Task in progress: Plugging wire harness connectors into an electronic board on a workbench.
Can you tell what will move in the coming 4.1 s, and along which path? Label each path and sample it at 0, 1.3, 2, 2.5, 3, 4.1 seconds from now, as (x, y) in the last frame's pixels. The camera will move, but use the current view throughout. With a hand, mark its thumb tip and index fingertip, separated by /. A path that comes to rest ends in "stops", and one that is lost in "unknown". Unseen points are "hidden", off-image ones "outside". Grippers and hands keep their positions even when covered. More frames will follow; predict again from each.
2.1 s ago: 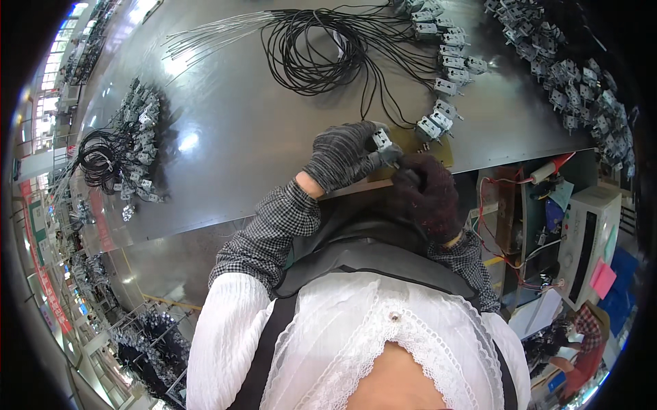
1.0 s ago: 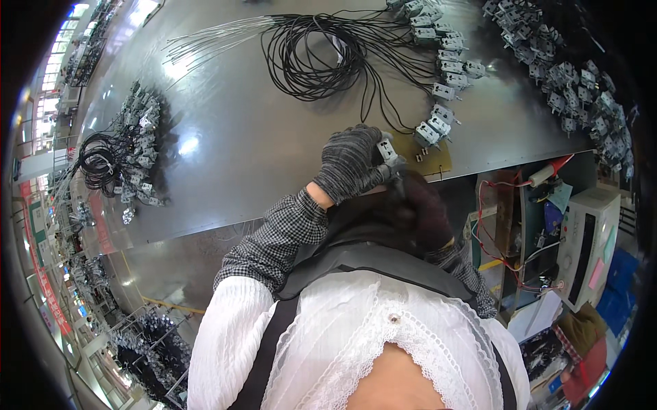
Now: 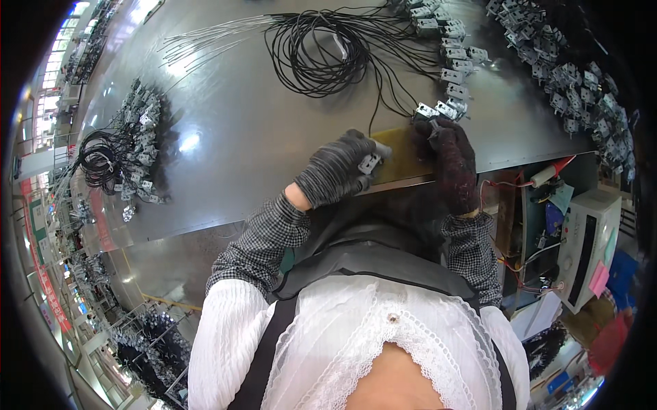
black wire harness bundle with metal connectors: (356, 56) (356, 56) (356, 56) (365, 49) (206, 73) (119, 145)
small metal hand tool: (434, 128) hidden (404, 180) (390, 187) (400, 166) (445, 68)
left hand: (370, 174)/(386, 147) (399, 165)/(385, 142) (393, 155)/(389, 136) (297, 34)/(314, 29) (120, 95)/(127, 86) outside
right hand: (445, 132)/(428, 124) (399, 190)/(398, 176) (414, 177)/(393, 184) (404, 178)/(380, 186) (402, 170)/(388, 167) (444, 72)/(446, 60)

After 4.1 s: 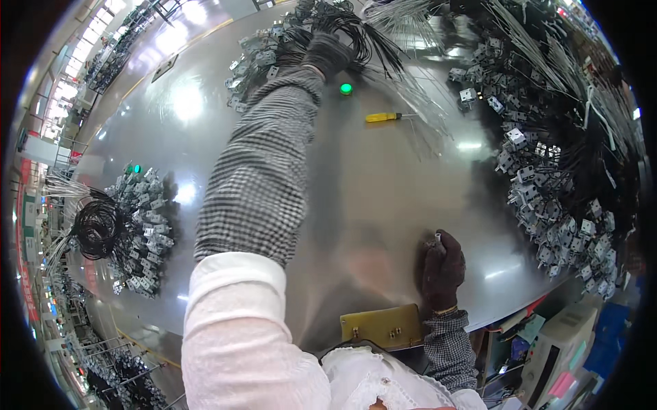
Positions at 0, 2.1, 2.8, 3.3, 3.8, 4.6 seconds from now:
black wire harness bundle with white tie: (293, 51) (170, 237) (172, 260) (174, 270) (166, 285) (170, 282)
black wire harness bundle with white tie: (354, 36) (224, 125) (293, 99) (287, 110) (254, 136) (247, 141)
small metal hand tool: (437, 242) hidden hidden hidden hidden (263, 197)
left hand: (336, 55)/(340, 52) (186, 201)/(139, 226) (117, 252)/(121, 230) (123, 270)/(124, 246) (118, 291)/(117, 277) (120, 279)/(124, 263)
right hand: (435, 247)/(440, 232) (182, 182)/(183, 166) (227, 100)/(242, 82) (227, 94)/(238, 81) (209, 150)/(208, 132) (268, 213)/(264, 207)

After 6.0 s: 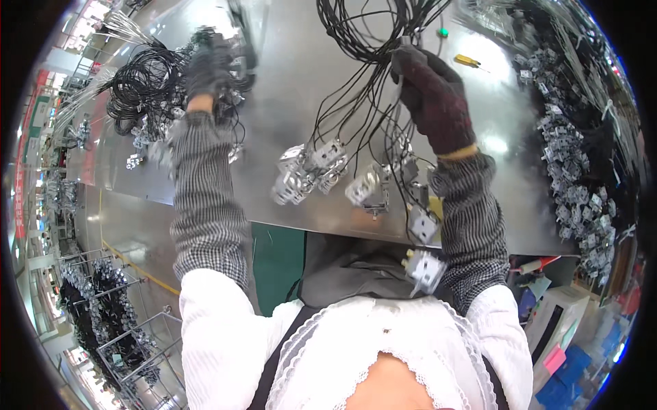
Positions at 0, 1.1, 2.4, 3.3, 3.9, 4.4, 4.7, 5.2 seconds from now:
black wire harness bundle with white tie: (221, 87) (272, 81) stops
black wire harness bundle with white tie: (370, 92) (379, 115) (434, 150) stops
small metal hand tool: (406, 44) (457, 195) (441, 233) hidden hidden (434, 244) (423, 240) (454, 217)
left hand: (229, 48)/(213, 42) (351, 171)/(348, 152) (436, 213)/(435, 199) (434, 228)/(436, 206) (440, 228)/(436, 205) (440, 212)/(445, 180) (408, 183)/(412, 155) (429, 208)/(435, 180)
right hand: (403, 65)/(398, 54) (443, 208)/(446, 193) (443, 237)/(447, 223) (418, 254)/(427, 241) (427, 249)/(425, 240) (447, 244)/(426, 236) (437, 241)/(418, 231) (461, 221)/(450, 210)

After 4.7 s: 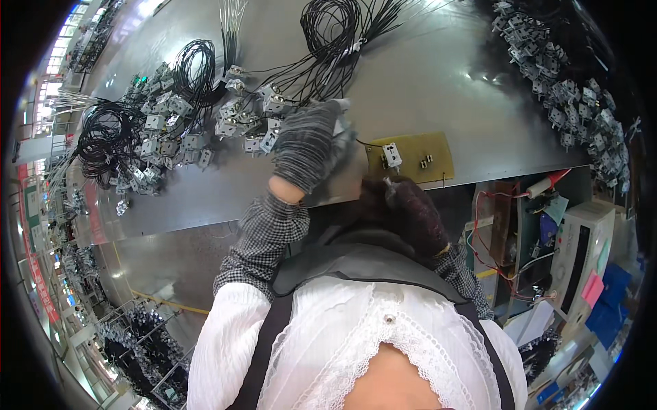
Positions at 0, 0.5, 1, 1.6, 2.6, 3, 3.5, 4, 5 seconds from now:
small metal hand tool: (389, 189) (421, 152) (401, 171) hidden (404, 190) (388, 190) (399, 165) (421, 137) hidden
left hand: (349, 133)/(342, 103) (385, 151)/(379, 119) (401, 163)/(386, 148) (398, 172)/(393, 146) (399, 169)/(393, 135) (361, 174)/(368, 145) (371, 144)/(361, 118) (383, 160)/(381, 143) (401, 174)/(389, 149)
right hand: (405, 185)/(382, 181) (429, 154)/(415, 146) (409, 184)/(411, 170) (397, 194)/(396, 187) (407, 200)/(392, 191) (403, 185)/(379, 177) (406, 167)/(390, 158) (427, 141)/(417, 131) (394, 198)/(399, 188)

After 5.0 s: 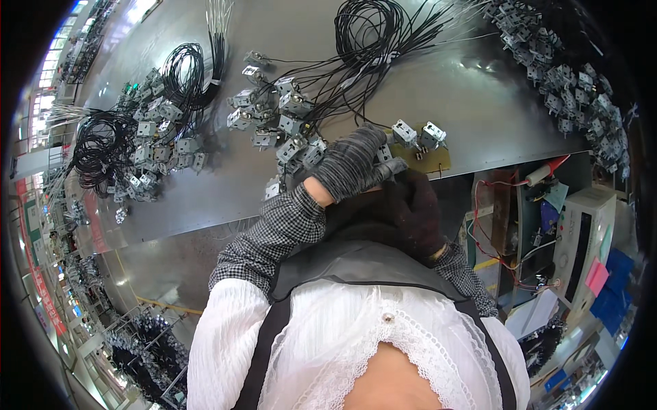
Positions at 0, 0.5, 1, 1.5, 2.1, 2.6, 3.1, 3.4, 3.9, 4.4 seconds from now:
small metal hand tool: hidden hidden (392, 187) (404, 119) (395, 113) (415, 151) (395, 177) (406, 177) (402, 181) (399, 186)
left hand: (398, 166)/(384, 140) (402, 160)/(385, 137) (336, 152)/(349, 111) (389, 165)/(386, 131) (369, 172)/(365, 141) (398, 151)/(375, 132) (400, 155)/(385, 140) (402, 153)/(389, 134) (400, 170)/(391, 142) (406, 165)/(394, 139)
right hand: (391, 190)/(396, 180) (392, 186)/(399, 174) (404, 181)/(382, 181) (416, 118)/(400, 113) (407, 114)/(392, 107) (423, 152)/(414, 143) (398, 186)/(400, 173) (393, 180)/(402, 165) (391, 190)/(394, 179) (397, 195)/(392, 185)

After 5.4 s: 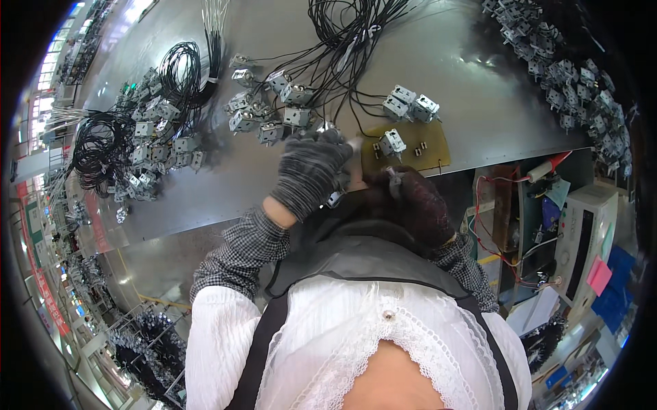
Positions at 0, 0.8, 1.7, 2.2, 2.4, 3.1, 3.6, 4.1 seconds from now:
small metal hand tool: (393, 179) hidden hidden hidden hidden (424, 131) (405, 168) (398, 167)
left hand: (345, 168)/(350, 135) (393, 147)/(382, 131) (400, 165)/(379, 138) (403, 160)/(379, 135) (398, 153)/(381, 130) (375, 184)/(385, 147) (393, 157)/(389, 127) (395, 147)/(387, 128)
right hand: (413, 171)/(386, 171) (402, 175)/(407, 159) (389, 189)/(395, 172) (399, 180)/(387, 177) (403, 177)/(396, 170) (430, 134)/(416, 123) (414, 170)/(408, 161) (396, 180)/(398, 159)

